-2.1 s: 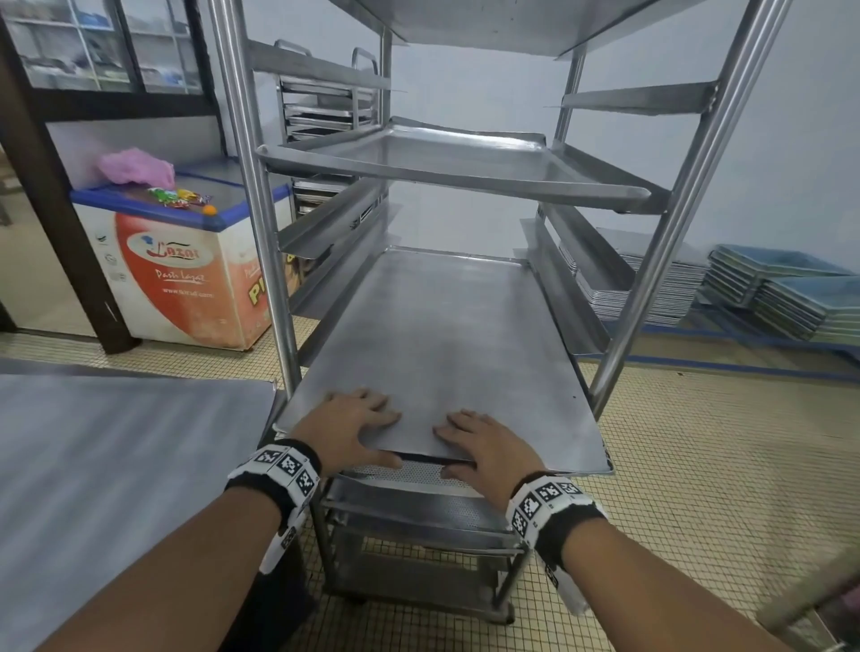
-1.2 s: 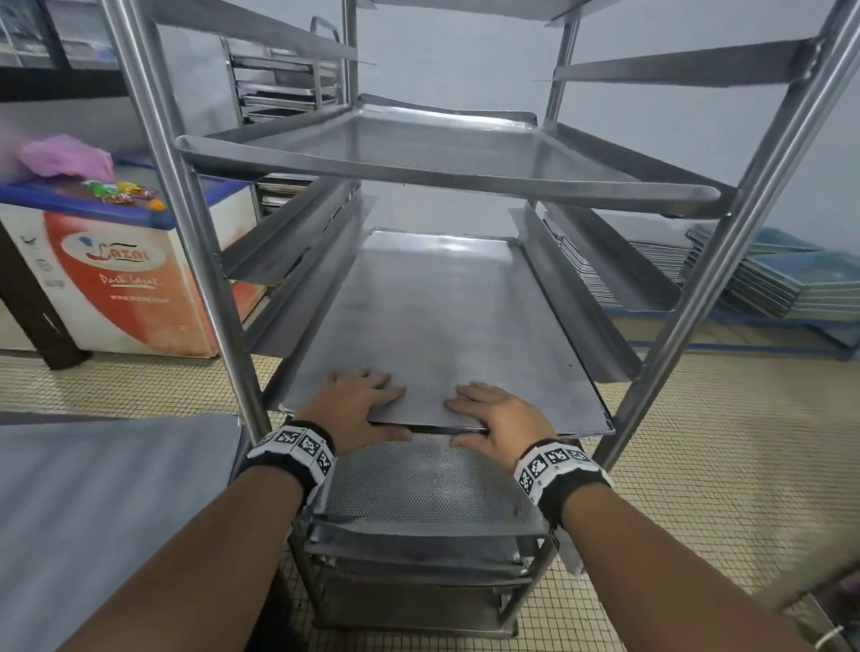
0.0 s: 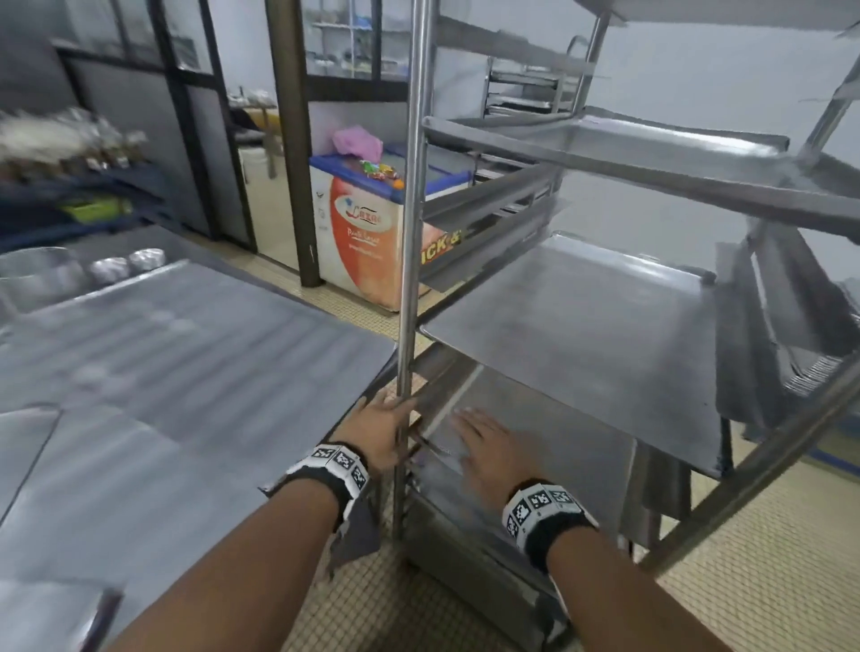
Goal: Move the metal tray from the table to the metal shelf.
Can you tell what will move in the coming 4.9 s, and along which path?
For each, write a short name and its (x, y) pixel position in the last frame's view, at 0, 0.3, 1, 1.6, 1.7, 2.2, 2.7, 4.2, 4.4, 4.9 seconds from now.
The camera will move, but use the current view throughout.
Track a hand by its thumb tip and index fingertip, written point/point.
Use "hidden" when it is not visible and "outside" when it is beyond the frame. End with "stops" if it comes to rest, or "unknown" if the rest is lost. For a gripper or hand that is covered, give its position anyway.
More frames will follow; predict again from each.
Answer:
flat metal baking tray: (202, 356) (202, 356) (207, 347) (197, 361) (205, 368) (207, 362) (201, 342) (44, 392) outside outside
left hand: (411, 448)/(419, 392) (277, 465)/(269, 433) (184, 441)/(162, 437) (162, 453)/(137, 458) (160, 450)/(134, 456) (121, 398)/(102, 414) (136, 375)/(84, 405) outside outside outside
right hand: (464, 448)/(450, 407) (373, 462)/(361, 441) (303, 457)/(297, 464) (247, 491)/(275, 479) (259, 440)/(282, 438) (294, 337)/(303, 328) (268, 322)/(290, 309) (132, 330)/(165, 302) (78, 374)/(119, 330) outside

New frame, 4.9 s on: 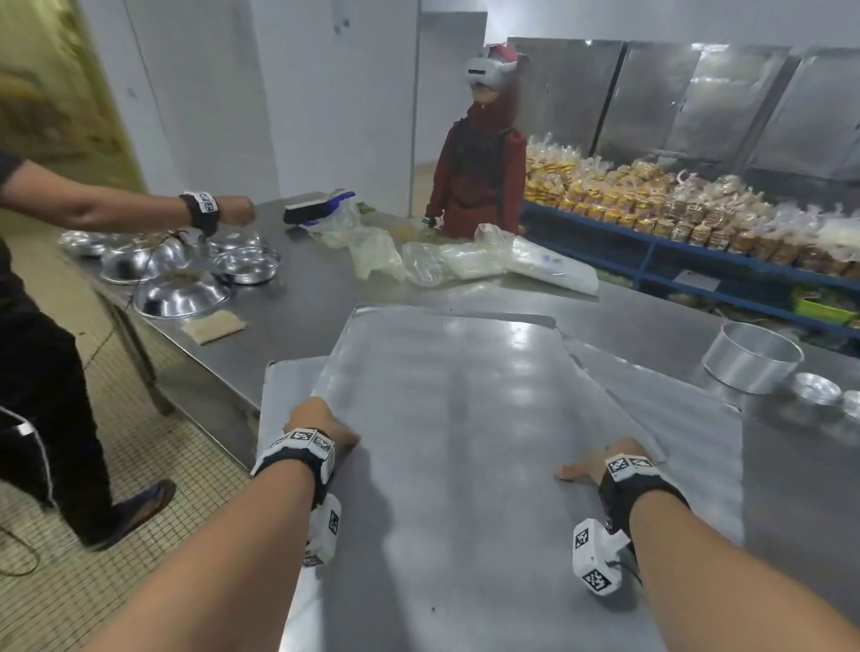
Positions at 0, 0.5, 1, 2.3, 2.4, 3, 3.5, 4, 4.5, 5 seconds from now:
flat metal baking tray: (460, 464) (413, 445) (420, 405) (417, 398) (418, 402) (464, 404) (568, 492) outside outside outside
left hand: (361, 438)/(339, 427) (324, 429)/(311, 428) (340, 393)/(328, 396) (348, 380)/(320, 382) (347, 378)/(317, 379) (391, 356)/(376, 359) (487, 404)/(461, 386) (577, 499)/(544, 463) (604, 609)/(590, 538) outside
right hand: (549, 477)/(602, 466) (492, 457)/(542, 453) (483, 412)/(525, 415) unknown

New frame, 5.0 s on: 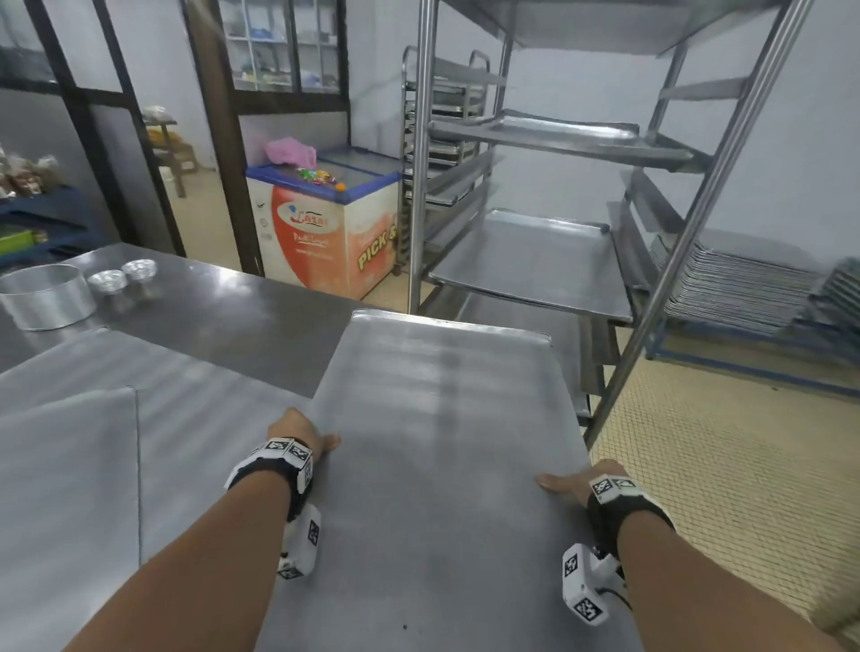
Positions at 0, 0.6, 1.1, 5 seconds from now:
flat metal baking tray: (443, 464) (507, 424) (524, 395) (510, 342)
left hand: (338, 436)/(296, 427) (411, 402)/(377, 390) (433, 381)/(401, 376) (457, 332)/(429, 330)
right hand: (525, 481)/(576, 487) (583, 458)/(616, 469) (590, 419)/(631, 429) (481, 435)/(461, 370)

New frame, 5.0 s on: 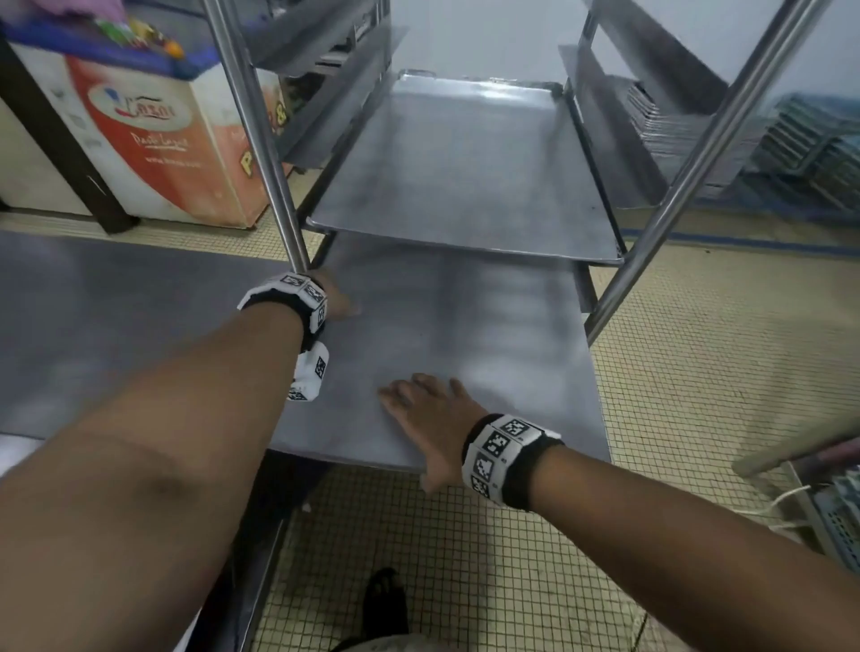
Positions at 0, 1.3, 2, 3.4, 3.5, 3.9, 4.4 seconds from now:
flat metal baking tray: (450, 343) (449, 305) (452, 273) (479, 284) (479, 284) (479, 284) hidden
left hand: (370, 309)/(329, 304) (404, 389)/(415, 351) (407, 319)/(416, 293) (249, 480)/(243, 455) (195, 534)/(176, 505) outside outside
right hand: (425, 488)/(381, 386) (488, 398)/(483, 365) (490, 327)/(484, 300) (403, 398)/(395, 373) (363, 426)/(360, 412) (111, 644)/(112, 614) outside

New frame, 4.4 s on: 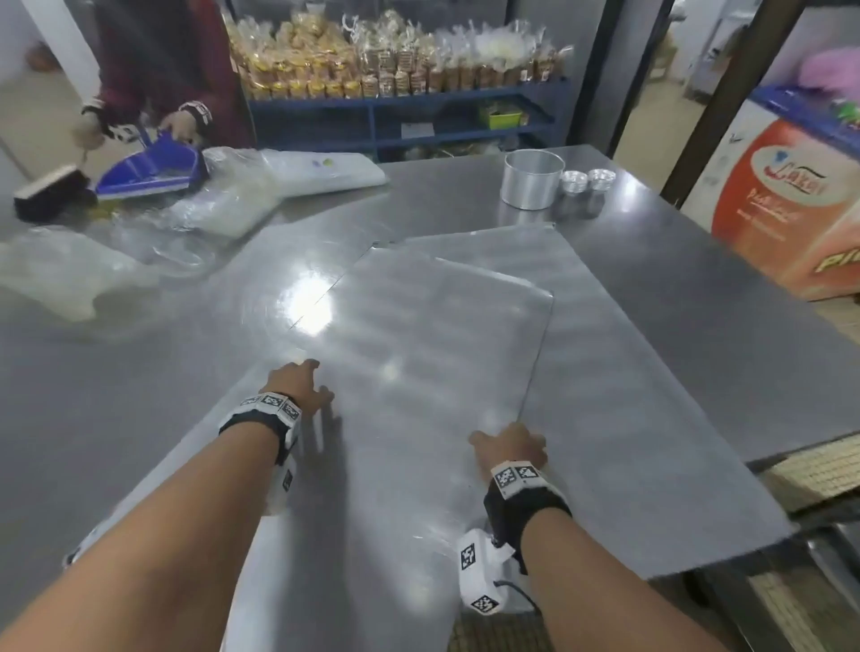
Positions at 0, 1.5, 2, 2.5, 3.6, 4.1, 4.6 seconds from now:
flat metal baking tray: (396, 410) (464, 342) (592, 297) (630, 276) (611, 271) (646, 265) (572, 292)
left hand: (330, 391)/(313, 362) (371, 372)/(330, 364) (441, 382)/(394, 376) (462, 368)/(409, 373) (448, 362)/(401, 367) (444, 357)/(410, 366) (433, 315)/(399, 316)

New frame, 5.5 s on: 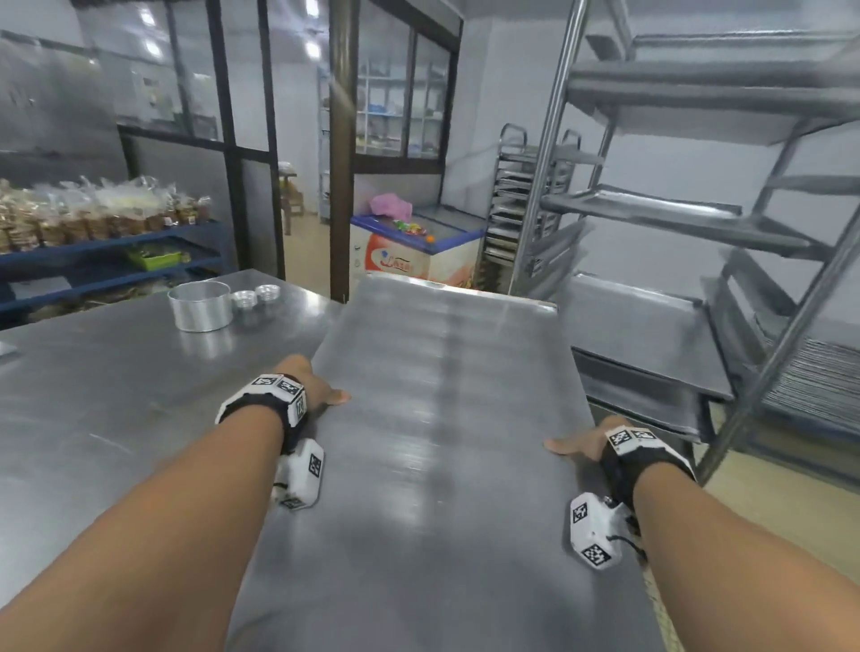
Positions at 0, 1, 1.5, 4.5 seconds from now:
flat metal baking tray: (443, 423) (608, 427) (614, 391) (619, 341)
left hand: (353, 397)/(317, 387) (520, 389)/(488, 370) (534, 356)/(502, 337) (548, 315)/(520, 304)
right hand: (539, 455)/(578, 451) (725, 482)/(799, 489) (722, 430)/(778, 435) (607, 436)/(575, 372)

